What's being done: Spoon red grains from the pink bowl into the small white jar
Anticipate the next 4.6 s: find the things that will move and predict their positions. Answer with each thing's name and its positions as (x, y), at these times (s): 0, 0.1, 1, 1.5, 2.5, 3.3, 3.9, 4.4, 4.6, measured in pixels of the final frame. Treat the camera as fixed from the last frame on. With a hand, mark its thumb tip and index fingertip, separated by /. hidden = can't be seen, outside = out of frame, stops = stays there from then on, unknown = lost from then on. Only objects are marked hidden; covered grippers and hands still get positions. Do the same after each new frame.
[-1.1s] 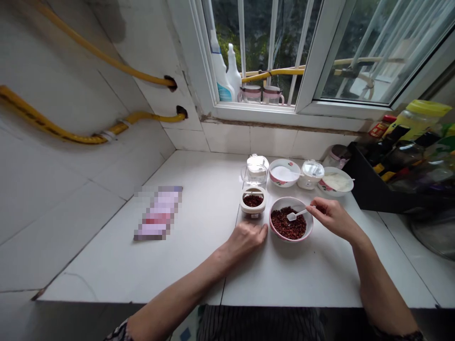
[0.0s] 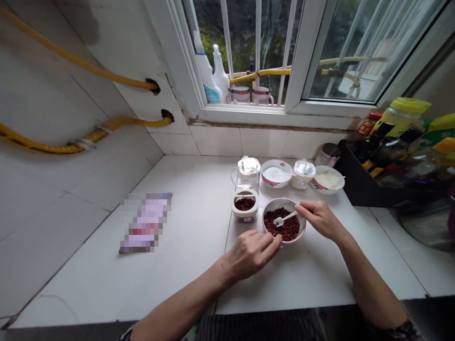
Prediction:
small white plastic spoon: (286, 218) (286, 216) (288, 207) (286, 202) (284, 208) (280, 212) (281, 209) (267, 190) (260, 197)
left hand: (280, 245)/(282, 239) (279, 247)/(277, 247) (214, 198)/(217, 209) (242, 221)/(240, 196) (245, 221)/(239, 195) (262, 247)/(277, 238) (260, 246)/(276, 239) stops
right hand: (294, 206)/(310, 219) (296, 202)/(312, 216) (300, 195)/(308, 211) (300, 190)/(307, 207) (295, 198)/(309, 213) (290, 199)/(302, 215) (292, 194)/(305, 211) (283, 184)/(285, 200) (270, 197)/(274, 209)

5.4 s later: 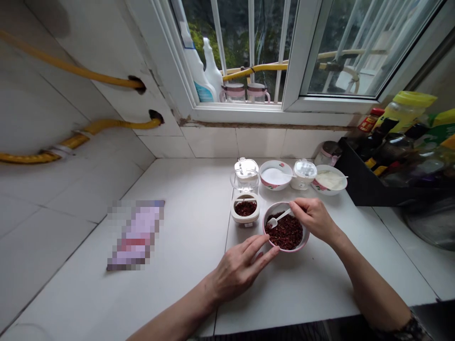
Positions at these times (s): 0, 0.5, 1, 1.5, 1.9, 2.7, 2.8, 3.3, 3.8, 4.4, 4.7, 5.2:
small white plastic spoon: (280, 217) (284, 210) (277, 199) (277, 200) (280, 215) (283, 212) (283, 212) (280, 202) (270, 200) (279, 220) (284, 215) (280, 223)
right hand: (289, 203)/(304, 217) (294, 195)/(307, 211) (293, 186)/(299, 207) (295, 195)/(301, 212) (288, 203)/(301, 217) (294, 198)/(306, 213) (294, 198)/(306, 213) (293, 190)/(300, 209) (288, 199)/(292, 214) (287, 206)/(303, 218) (294, 199)/(309, 211) (289, 205)/(306, 216)

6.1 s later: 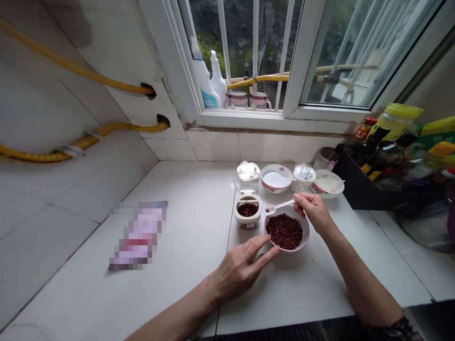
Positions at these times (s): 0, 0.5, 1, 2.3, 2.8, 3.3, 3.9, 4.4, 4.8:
small white plastic spoon: (280, 206) (275, 201) (280, 220) (283, 213) (263, 208) (280, 223) (283, 218) (283, 207) (264, 207)
right hand: (291, 193)/(298, 211) (293, 197)/(296, 213) (286, 206)/(301, 218) (293, 197)/(303, 214) (275, 207)/(276, 217) (287, 208)/(300, 221) (293, 204)/(308, 213) (295, 194)/(304, 212) (276, 204)/(278, 216)

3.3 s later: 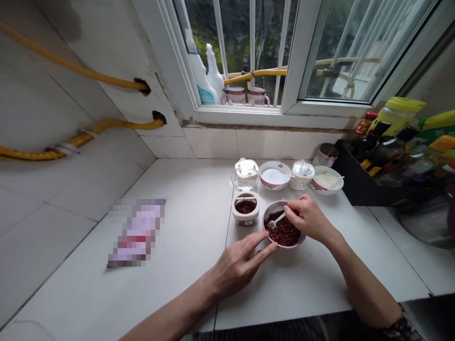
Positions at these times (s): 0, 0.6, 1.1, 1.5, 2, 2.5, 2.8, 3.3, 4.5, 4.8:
small white plastic spoon: (278, 220) (282, 215) (282, 204) (262, 204) (279, 215) (281, 212) (280, 212) (277, 216) (282, 203) (278, 218)
right hand: (286, 205)/(298, 218) (291, 201)/(307, 210) (293, 191)/(302, 209) (274, 201)/(276, 213) (286, 202)/(297, 217) (291, 199)/(304, 212) (291, 198)/(303, 212) (286, 203)/(301, 215) (298, 194)/(305, 211) (286, 204)/(300, 218)

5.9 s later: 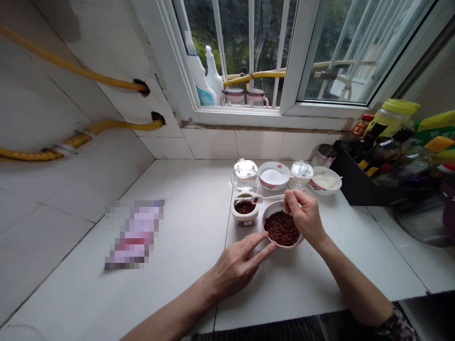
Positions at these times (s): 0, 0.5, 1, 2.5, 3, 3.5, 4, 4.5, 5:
small white plastic spoon: (269, 198) (285, 215) (281, 219) (264, 199) (283, 214) (278, 219) (281, 210) (261, 203) (283, 206)
right hand: (286, 191)/(287, 209) (294, 201)/(310, 213) (289, 205)/(304, 216) (281, 198)/(282, 213) (293, 199)/(305, 214) (288, 201)/(301, 216) (290, 194)/(299, 211) (273, 200)/(273, 210) (291, 193)/(303, 206)

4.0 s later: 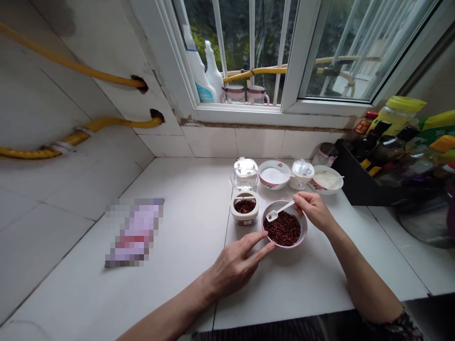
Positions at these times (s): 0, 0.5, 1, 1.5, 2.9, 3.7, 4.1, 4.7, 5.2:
small white plastic spoon: (281, 210) (261, 203) (283, 206) (277, 212) (280, 216) (260, 202) (281, 207) (278, 215) (278, 216)
right hand: (290, 194)/(300, 211) (273, 200)/(273, 210) (291, 193)/(304, 206) (282, 205)/(274, 206) (285, 201)/(286, 201) (276, 203)/(268, 206) (294, 197)/(289, 199) (288, 203)/(285, 207) (287, 204)/(285, 207)

